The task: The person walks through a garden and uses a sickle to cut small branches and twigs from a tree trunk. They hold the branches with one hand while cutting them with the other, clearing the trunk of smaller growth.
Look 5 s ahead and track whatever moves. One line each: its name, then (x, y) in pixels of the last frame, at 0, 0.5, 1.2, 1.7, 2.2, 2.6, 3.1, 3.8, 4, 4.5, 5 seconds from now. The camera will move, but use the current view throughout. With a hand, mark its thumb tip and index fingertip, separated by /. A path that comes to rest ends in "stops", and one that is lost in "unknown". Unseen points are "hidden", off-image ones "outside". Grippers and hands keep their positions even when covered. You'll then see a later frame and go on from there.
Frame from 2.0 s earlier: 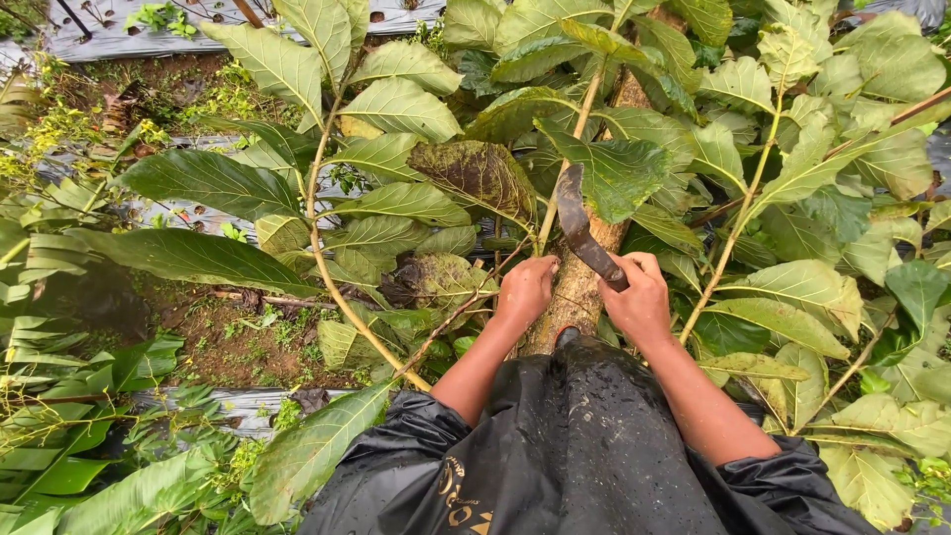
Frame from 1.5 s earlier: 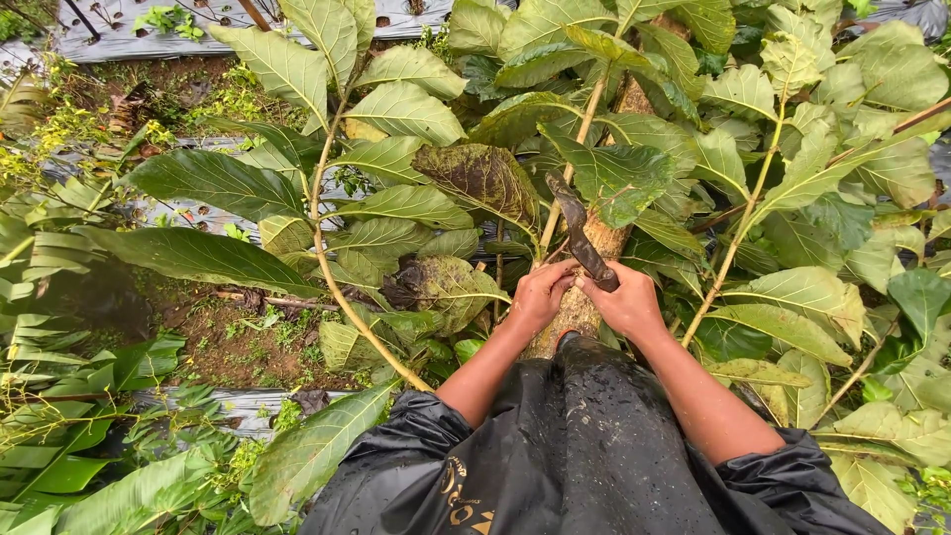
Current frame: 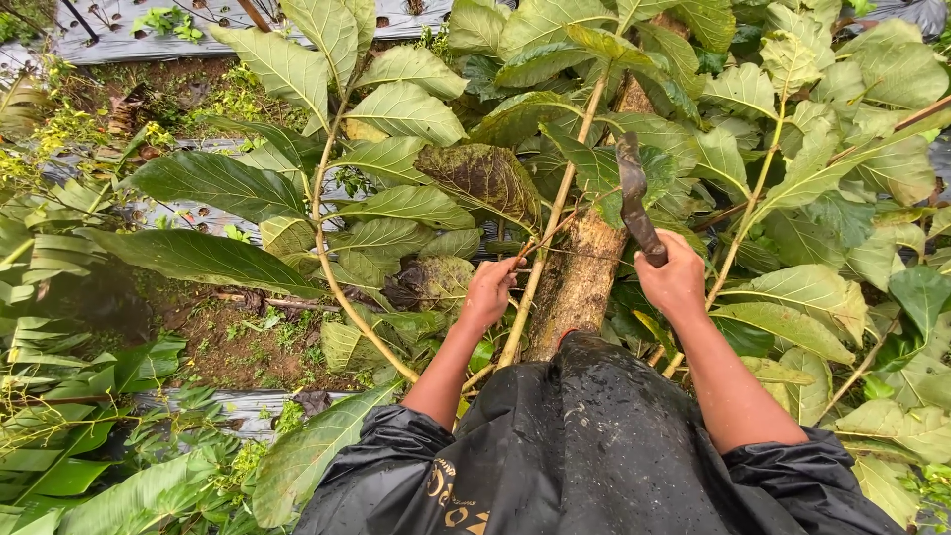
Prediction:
dark curved sickle: (640, 227) (649, 235) (674, 222) (631, 257) (678, 278) (701, 309) (701, 355) (748, 443) (773, 458) (803, 426) (860, 447)
thin brown forked twig: (544, 239) (531, 222) (508, 268) (612, 299) (634, 319) (650, 312) (648, 355) (689, 436) (710, 450) (748, 433) (796, 456)
left hand: (512, 274)/(521, 264) (489, 266)/(499, 256) (511, 277)/(499, 301) (607, 294)/(618, 264) (644, 300)/(654, 294) (625, 299)/(628, 295) (619, 341)/(621, 332) (660, 415)/(664, 409) (684, 428)/(688, 422) (747, 430)/(752, 426) (794, 449)/(795, 452)
right hand: (642, 256)/(647, 242) (644, 272)/(644, 264) (656, 255)/(656, 246) (635, 290)/(640, 294) (668, 308)/(675, 315) (682, 339)/(684, 326) (684, 390)/(685, 374) (723, 473)/(725, 462) (746, 488)/(745, 478) (771, 458)/(774, 469) (812, 470)/(811, 482)

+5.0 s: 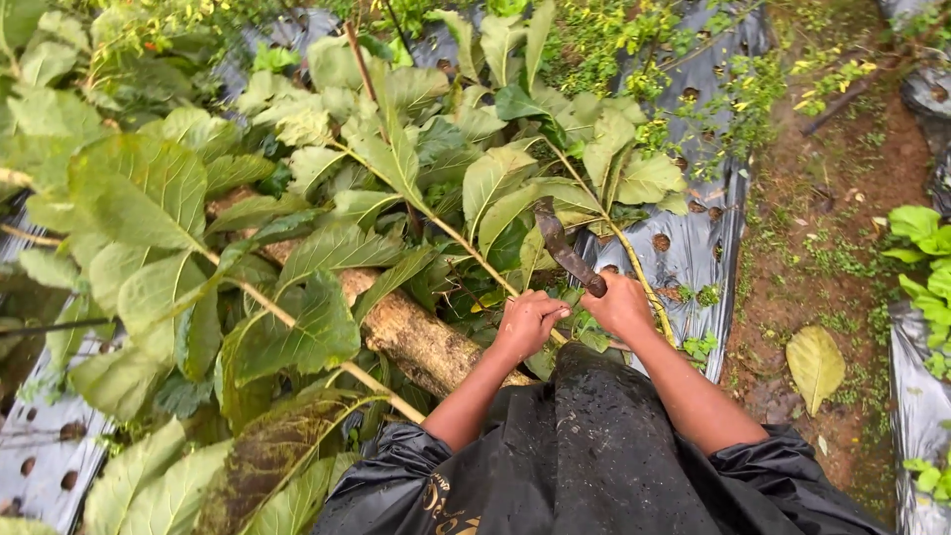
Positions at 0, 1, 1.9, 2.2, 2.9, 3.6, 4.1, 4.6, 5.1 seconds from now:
dark curved sickle: (572, 262) (718, 288) (769, 340) (769, 348) (734, 317) (747, 294) (728, 302) (746, 306) (714, 307)
thin brown forked twig: (572, 309) (692, 320) (746, 366) (745, 366) (730, 348) (715, 329) (707, 326) (691, 326) (695, 338)
left hand: (565, 312)/(568, 311) (679, 328)/(683, 328) (746, 358)/(749, 360) (749, 368)/(749, 365) (730, 345)/(722, 352) (716, 329)/(718, 331) (710, 329)/(718, 321) (689, 319)/(699, 316) (702, 324)/(710, 322)
right hand: (585, 302)/(595, 303) (711, 326)/(716, 332) (771, 378)/(783, 360) (772, 386)/(785, 372) (731, 357)/(741, 356) (732, 337)/(744, 333) (717, 340)/(725, 347) (728, 346)/(738, 352) (720, 349)/(734, 331)

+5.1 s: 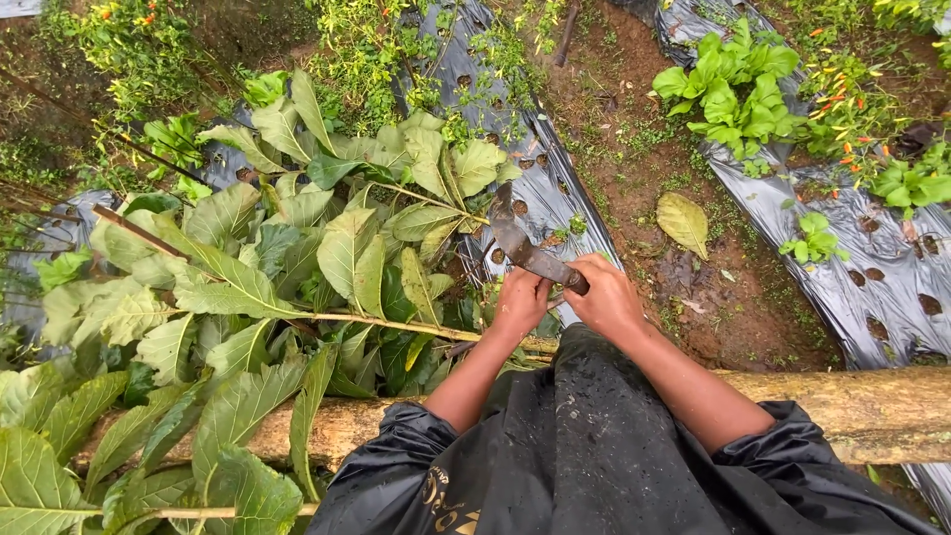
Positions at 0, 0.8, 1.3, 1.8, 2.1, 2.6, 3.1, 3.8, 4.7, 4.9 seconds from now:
dark curved sickle: (541, 263) (554, 268) (566, 268) (560, 276) (567, 272) (576, 256) (566, 267) (569, 260) (587, 243) (575, 246)
thin brown forked twig: (547, 294) (502, 282) (514, 261) (543, 288) (558, 299) (515, 273) (517, 269) (548, 283) (538, 283) (553, 293)
left hand: (546, 279)/(551, 273) (564, 290)/(563, 299) (569, 299)/(565, 306) (570, 312)/(565, 313) (566, 316)/(561, 320) (560, 289)/(566, 286) (569, 296)/(570, 285) (533, 285)/(516, 266) (517, 274)/(527, 274) (528, 275)/(538, 277)
right hand: (566, 292)/(566, 272) (571, 298)/(579, 293) (575, 311)/(588, 312) (577, 321)/(588, 318) (583, 307)/(588, 305) (584, 294)/(588, 269) (574, 307)/(581, 300) (577, 297)/(587, 295) (589, 277)/(591, 272) (582, 280)/(591, 279)

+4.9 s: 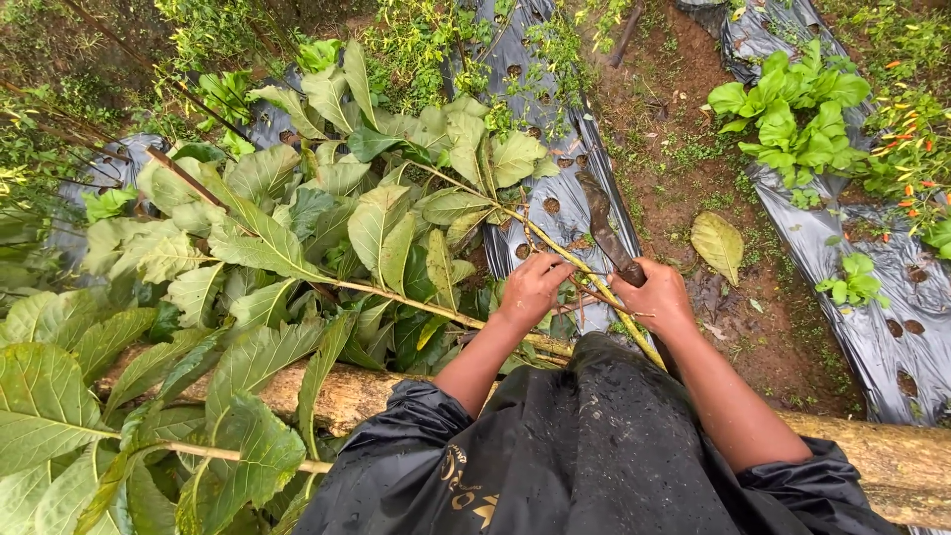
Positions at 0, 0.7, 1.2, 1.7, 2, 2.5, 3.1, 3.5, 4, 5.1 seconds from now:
dark curved sickle: (612, 247) (600, 256) (592, 262) (601, 272) (618, 271) (718, 257) (730, 312) (715, 311) (707, 312) (727, 322)
thin brown forked twig: (582, 291) (601, 304) (599, 310) (577, 320) (591, 322) (667, 285) (721, 344) (696, 359) (685, 368) (667, 338)
left hand: (560, 270)/(569, 272) (583, 291)/(587, 277) (593, 291)/(592, 291) (595, 302)/(594, 307) (603, 298)/(603, 300) (640, 263)/(638, 262) (711, 320)/(715, 322) (702, 328)/(705, 331) (682, 331)/(686, 332) (690, 333)/(693, 330)
right hand: (614, 282)/(623, 283) (609, 291)/(614, 293) (602, 297)/(608, 291) (603, 306)/(609, 305) (615, 303)/(615, 301) (699, 289)/(719, 278) (704, 337)/(717, 336) (696, 339)/(706, 345) (702, 341)/(711, 334) (703, 359)/(707, 368)

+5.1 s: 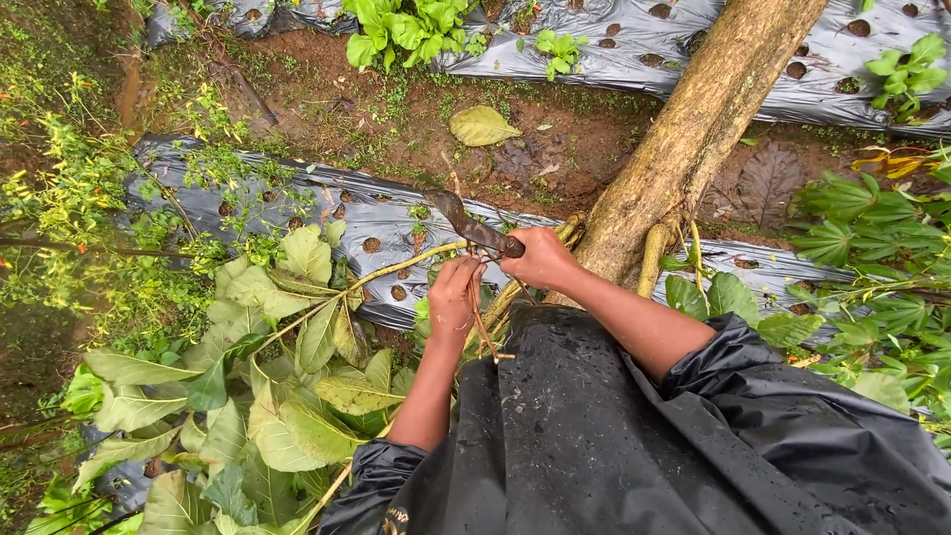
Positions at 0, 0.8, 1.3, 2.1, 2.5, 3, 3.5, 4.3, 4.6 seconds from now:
dark curved sickle: (484, 236) (511, 210) (507, 219) (553, 175) (535, 181) (505, 184) (457, 266) (434, 289) (426, 295)
thin brown forked twig: (475, 290) (462, 274) (456, 267) (455, 270) (440, 277) (429, 302) (465, 296) (456, 319) (431, 319)
left hand: (482, 267)/(481, 263) (454, 271)/(457, 262) (460, 262)/(464, 259) (465, 265)/(465, 254) (416, 269)/(418, 261) (434, 308)/(436, 299) (472, 298)/(466, 296) (459, 325)/(463, 317) (439, 341)/(446, 327)
right hand: (506, 272)/(514, 273) (527, 244)/(524, 227) (519, 251)/(518, 224) (549, 207)/(561, 192) (541, 206)/(546, 204) (514, 212)/(518, 182) (481, 286)/(484, 281) (456, 311)/(452, 310) (446, 321)/(445, 318)

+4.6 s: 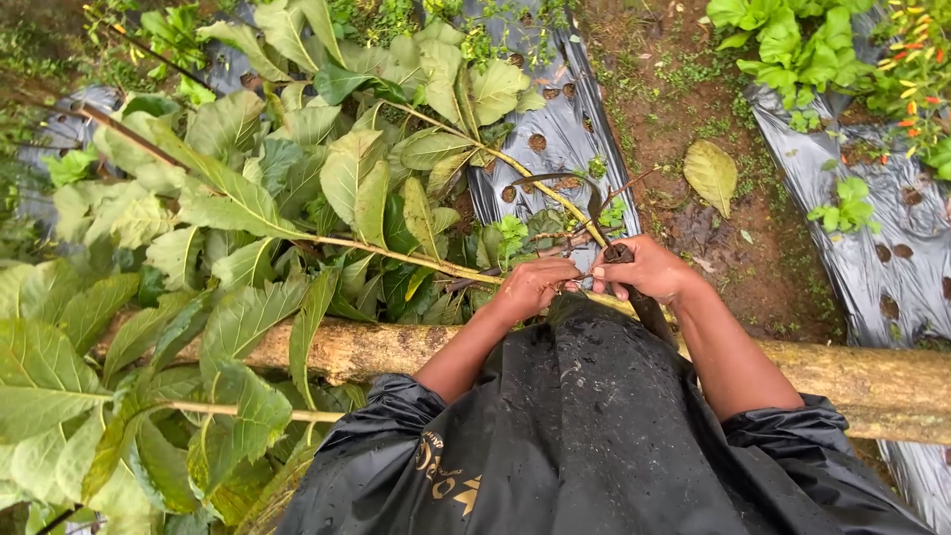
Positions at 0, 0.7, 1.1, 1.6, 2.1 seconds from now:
dark curved sickle: (609, 245) (533, 207) (431, 264) (331, 329) (288, 356)
thin brown forked twig: (582, 260) (467, 296) (383, 304) (345, 351) (313, 376)
left hand: (561, 277)/(578, 276) (490, 300)/(488, 291) (432, 331)/(439, 328) (353, 362)/(344, 348) (320, 387)/(314, 374)
right hand: (594, 277)/(596, 274) (534, 231)/(528, 225) (451, 286)/(443, 281) (357, 357)/(339, 347) (313, 377)/(305, 372)

